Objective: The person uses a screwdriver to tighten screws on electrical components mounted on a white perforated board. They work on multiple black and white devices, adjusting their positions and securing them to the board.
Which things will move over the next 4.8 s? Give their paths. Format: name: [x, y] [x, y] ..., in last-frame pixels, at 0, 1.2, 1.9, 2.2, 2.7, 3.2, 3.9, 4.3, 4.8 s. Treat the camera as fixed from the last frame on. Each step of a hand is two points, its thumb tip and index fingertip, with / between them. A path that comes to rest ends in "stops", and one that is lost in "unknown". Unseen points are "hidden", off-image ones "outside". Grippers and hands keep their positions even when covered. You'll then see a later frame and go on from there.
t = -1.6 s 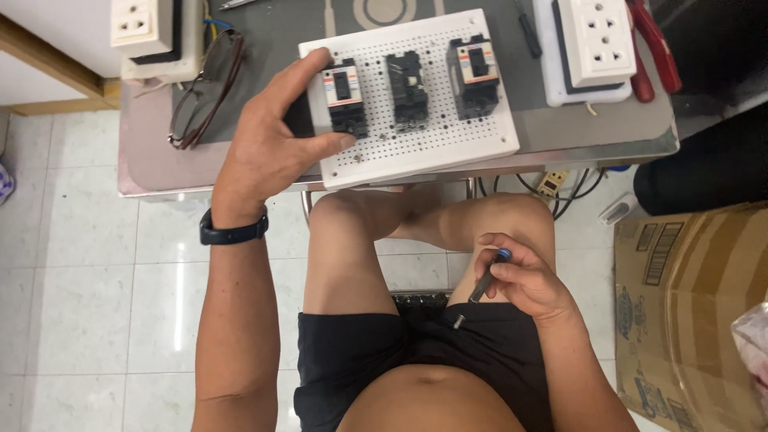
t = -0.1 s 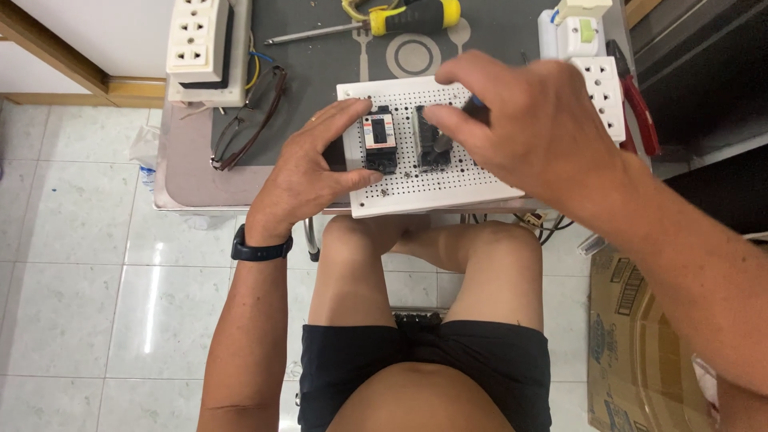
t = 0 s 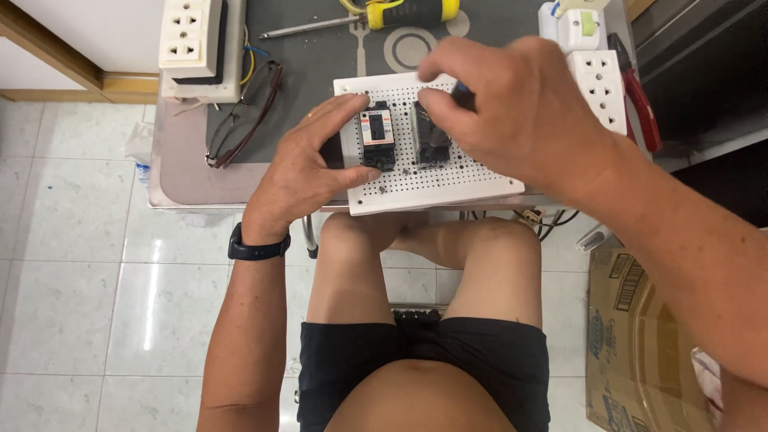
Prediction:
white perforated board with circuit breakers: [428, 142] [435, 115] [433, 115] [433, 115] [434, 116] [434, 116] [433, 134] [427, 137] [424, 137]
dark precision screwdriver with blue cap: [455, 106] [587, 130] [591, 147] [592, 152] [594, 158] [595, 159] [551, 150] [473, 137] [455, 129]
left hand: [375, 175]/[366, 100] [380, 177]/[372, 109] [380, 179]/[370, 125] [380, 180]/[370, 127] [379, 180]/[369, 132] [378, 180]/[368, 134] [378, 175]/[372, 105] [374, 177]/[368, 104] [374, 176]/[364, 99]
right hand: [429, 86]/[427, 77] [628, 110]/[642, 91] [627, 131]/[642, 111] [626, 135]/[642, 115] [627, 141]/[643, 122] [629, 142]/[644, 123] [568, 125]/[589, 100] [470, 114]/[472, 87] [451, 118]/[425, 86]

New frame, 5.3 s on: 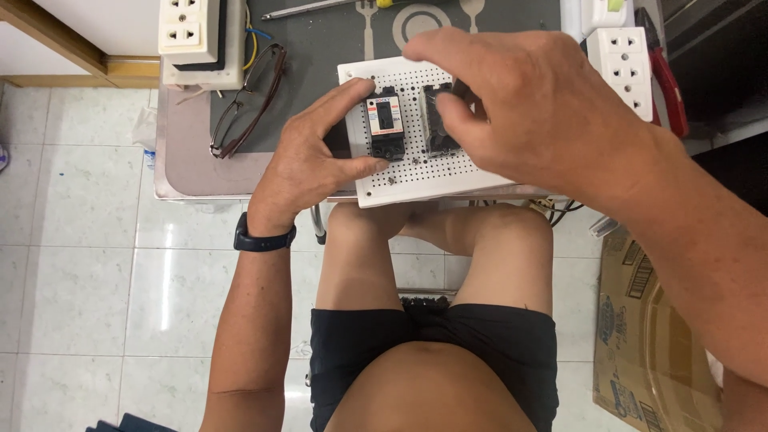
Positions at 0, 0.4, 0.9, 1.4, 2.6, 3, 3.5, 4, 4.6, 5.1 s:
dark precision screwdriver with blue cap: [466, 102] [465, 93] [470, 95] [472, 88] [461, 98] [467, 89] [467, 88] [464, 89] [459, 93] [465, 86]
right hand: [460, 89]/[419, 59] [442, 74]/[417, 52] [462, 87]/[414, 52] [463, 73]/[432, 45] [443, 96]/[413, 62] [436, 87]/[425, 56] [470, 94]/[427, 49] [463, 84]/[434, 66] [464, 89]/[420, 75] [454, 76]/[425, 56]

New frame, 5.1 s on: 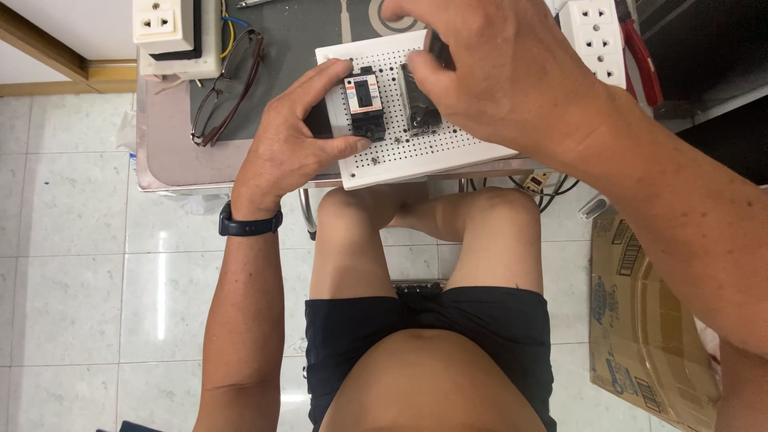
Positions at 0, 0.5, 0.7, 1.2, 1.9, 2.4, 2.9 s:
right hand: [425, 47]/[395, 27] [428, 61]/[390, 37] [417, 52]/[399, 35] [437, 59]/[433, 50] [440, 61]/[412, 46] [427, 64]/[382, 37] [421, 58]/[398, 40]

